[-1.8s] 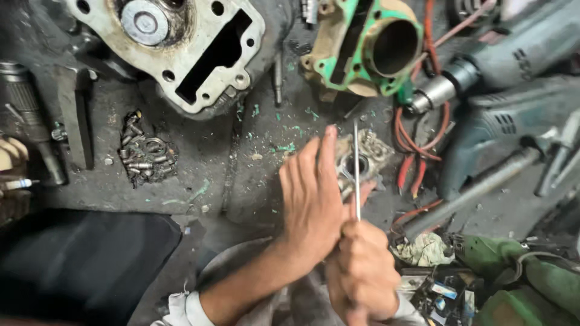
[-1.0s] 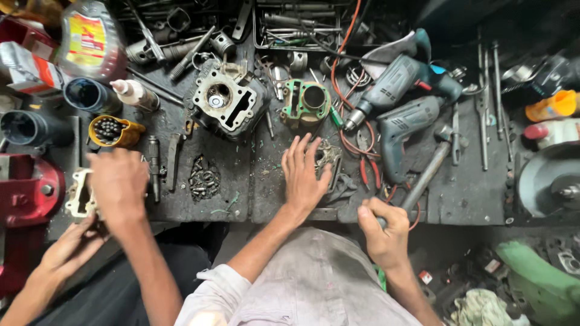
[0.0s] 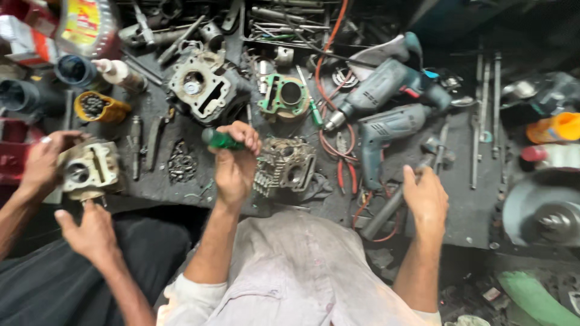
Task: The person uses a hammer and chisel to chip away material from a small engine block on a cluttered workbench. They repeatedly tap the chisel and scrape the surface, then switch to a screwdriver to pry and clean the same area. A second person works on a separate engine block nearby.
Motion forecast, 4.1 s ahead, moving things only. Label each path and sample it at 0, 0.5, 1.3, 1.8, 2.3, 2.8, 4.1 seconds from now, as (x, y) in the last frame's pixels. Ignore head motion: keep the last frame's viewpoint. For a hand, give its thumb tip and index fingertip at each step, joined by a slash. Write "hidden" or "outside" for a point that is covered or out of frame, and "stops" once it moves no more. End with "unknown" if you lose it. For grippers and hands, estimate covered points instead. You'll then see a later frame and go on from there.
long green-handled screwdriver: (227, 142) (255, 124) (258, 131) (261, 133) (263, 133) (297, 154) hidden
steel hammer with dark handle: (405, 190) (423, 185) (425, 207) (431, 220) (405, 211) (398, 202) (360, 210)
left hand: (217, 152)/(239, 139) (256, 131)/(264, 117) (263, 140)/(269, 124) (265, 142)/(271, 126) (266, 143)/(275, 127) (301, 164)/(308, 150) (317, 170)/(324, 157)
right hand: (406, 166)/(420, 169) (407, 167)/(422, 166) (401, 204)/(405, 197) (384, 223)/(389, 214) (365, 220)/(371, 210) (368, 228)/(365, 200) (340, 225)/(335, 214)

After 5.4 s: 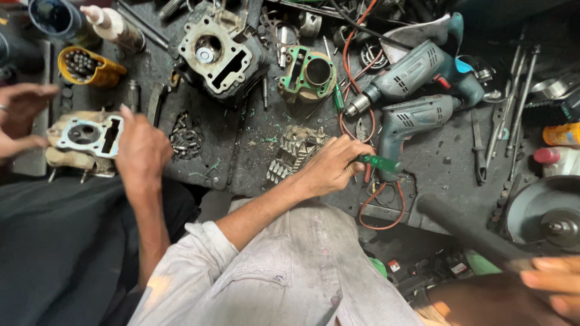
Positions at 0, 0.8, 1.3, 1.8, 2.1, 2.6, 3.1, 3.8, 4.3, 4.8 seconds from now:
long green-handled screwdriver: (364, 159) (366, 153) (355, 148) (353, 151) (349, 154) (348, 146) (350, 158) (347, 183) (356, 182) (362, 191)
steel hammer with dark handle: (498, 249) (547, 273) (539, 252) (494, 243) (514, 261) (416, 216) (469, 288) (422, 208) (444, 183) (444, 183)
left hand: (362, 167)/(371, 156) (369, 160)/(375, 149) (357, 153)/(361, 139) (355, 156)/(360, 143) (352, 161)/(355, 146) (348, 158)/(352, 144) (349, 166)/(353, 152) (351, 192)/(357, 180) (357, 192)/(364, 180) (350, 217)/(359, 203)
right hand: (564, 321)/(556, 294) outside/(531, 260) (549, 276)/(523, 226) (485, 258)/(476, 220) (496, 272)/(485, 235) (414, 222)/(402, 220) outside/(522, 283) (415, 189)/(419, 187) (531, 181)/outside (332, 254)/(314, 241)

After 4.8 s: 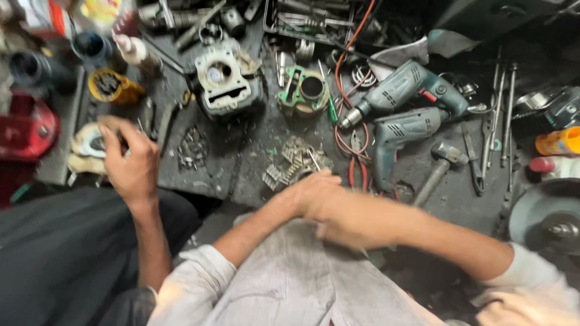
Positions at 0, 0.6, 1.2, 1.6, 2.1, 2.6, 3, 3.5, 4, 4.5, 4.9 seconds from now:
small finned engine cylinder head: (295, 165) (295, 165) (306, 174) (295, 160) (291, 164) (303, 166) (309, 171) (309, 174) (311, 178) stops
long green-handled screwdriver: (351, 184) (358, 194) (348, 159) (311, 171) (323, 153) (426, 60) hidden hidden hidden (329, 221) (339, 182)
left hand: (342, 212)/(350, 198) (360, 209)/(363, 191) (327, 171)/(319, 143) (285, 164)/(279, 146) (293, 178)/(282, 150) (305, 185)/(295, 156) (300, 167)/(284, 143) (310, 163)/(300, 147) (310, 169)/(312, 156) (309, 172)/(286, 144) (305, 172)/(286, 146)
right hand: (318, 233)/(302, 220) (419, 184)/(420, 176) (384, 142)/(376, 149) (301, 239)/(320, 222) (315, 201)/(341, 201) (419, 162)/(443, 168) (418, 221)/(421, 227) (407, 256)/(402, 254) (387, 299)/(387, 293) (332, 280)/(340, 277) (325, 223)/(341, 227)

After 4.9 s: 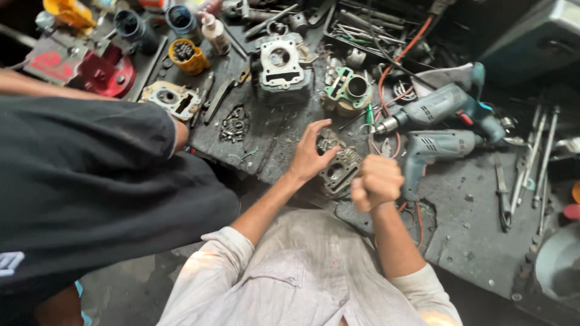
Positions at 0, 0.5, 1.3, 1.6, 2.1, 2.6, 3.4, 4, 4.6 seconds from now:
small finned engine cylinder head: (339, 166) (337, 158) (339, 160) (338, 160) (339, 165) (339, 165) (338, 158) (331, 154) (352, 159)
long green-handled screwdriver: (374, 150) (378, 99) outside (497, 20) (508, 122) (515, 183) (467, 179) stops
red-handled pliers: (385, 167) (385, 167) (385, 167) (385, 167) (385, 167) (385, 167) (382, 163) (410, 194) (395, 195)
left hand: (340, 148)/(328, 119) (344, 154)/(316, 112) (346, 154)/(318, 112) (344, 155)/(316, 114) (343, 134)/(337, 123) (348, 126)/(345, 127) (338, 164)/(318, 129) (320, 151)/(325, 116) (351, 153)/(370, 128)
right hand: (356, 178)/(369, 186) (353, 131)/(375, 141) (560, 38)/(563, 51) (532, 90)/(536, 109) (469, 156)/(469, 172) (511, 198)/(504, 201) (376, 168)/(390, 164) (410, 190)/(417, 198) (409, 215)/(398, 191)

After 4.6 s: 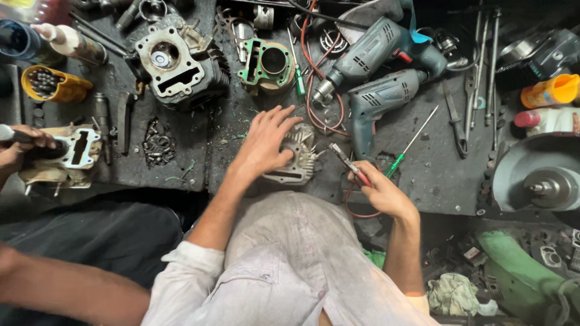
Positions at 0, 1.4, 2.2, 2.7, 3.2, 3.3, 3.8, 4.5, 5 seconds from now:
small finned engine cylinder head: (292, 154) (293, 164) stops
red-handled pliers: (351, 166) (339, 165) stops
left hand: (287, 152)/(298, 119) (291, 161)/(298, 149) (291, 163)/(297, 156) (293, 162)/(298, 156) (301, 164)/(301, 154) (301, 164)/(301, 154) (300, 166)/(301, 156) (297, 167)/(298, 160) (296, 167)/(296, 161)
right hand: (366, 191)/(349, 169) (366, 174)/(344, 165) (356, 172)/(343, 167) (358, 179)/(354, 176) (344, 180)/(354, 175) (344, 179)/(356, 175) (352, 177)/(346, 169) (346, 178)/(353, 169) (344, 181)/(358, 168)

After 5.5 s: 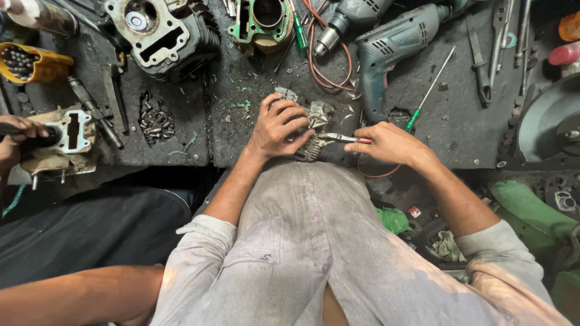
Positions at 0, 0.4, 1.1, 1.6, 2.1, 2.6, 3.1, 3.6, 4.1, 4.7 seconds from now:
red-handled pliers: (350, 139) (351, 137) (351, 135) (353, 142) (351, 147) (346, 150) (355, 146) (355, 147) (351, 149) (347, 150)
right hand: (345, 151)/(358, 146) (347, 149)/(361, 144) (347, 146)/(363, 154) (346, 148)/(363, 163) (345, 150)/(355, 168) (338, 149)/(343, 168) (350, 147)/(363, 165) (350, 147)/(361, 166) (346, 148)/(357, 169) (345, 149)/(345, 167)

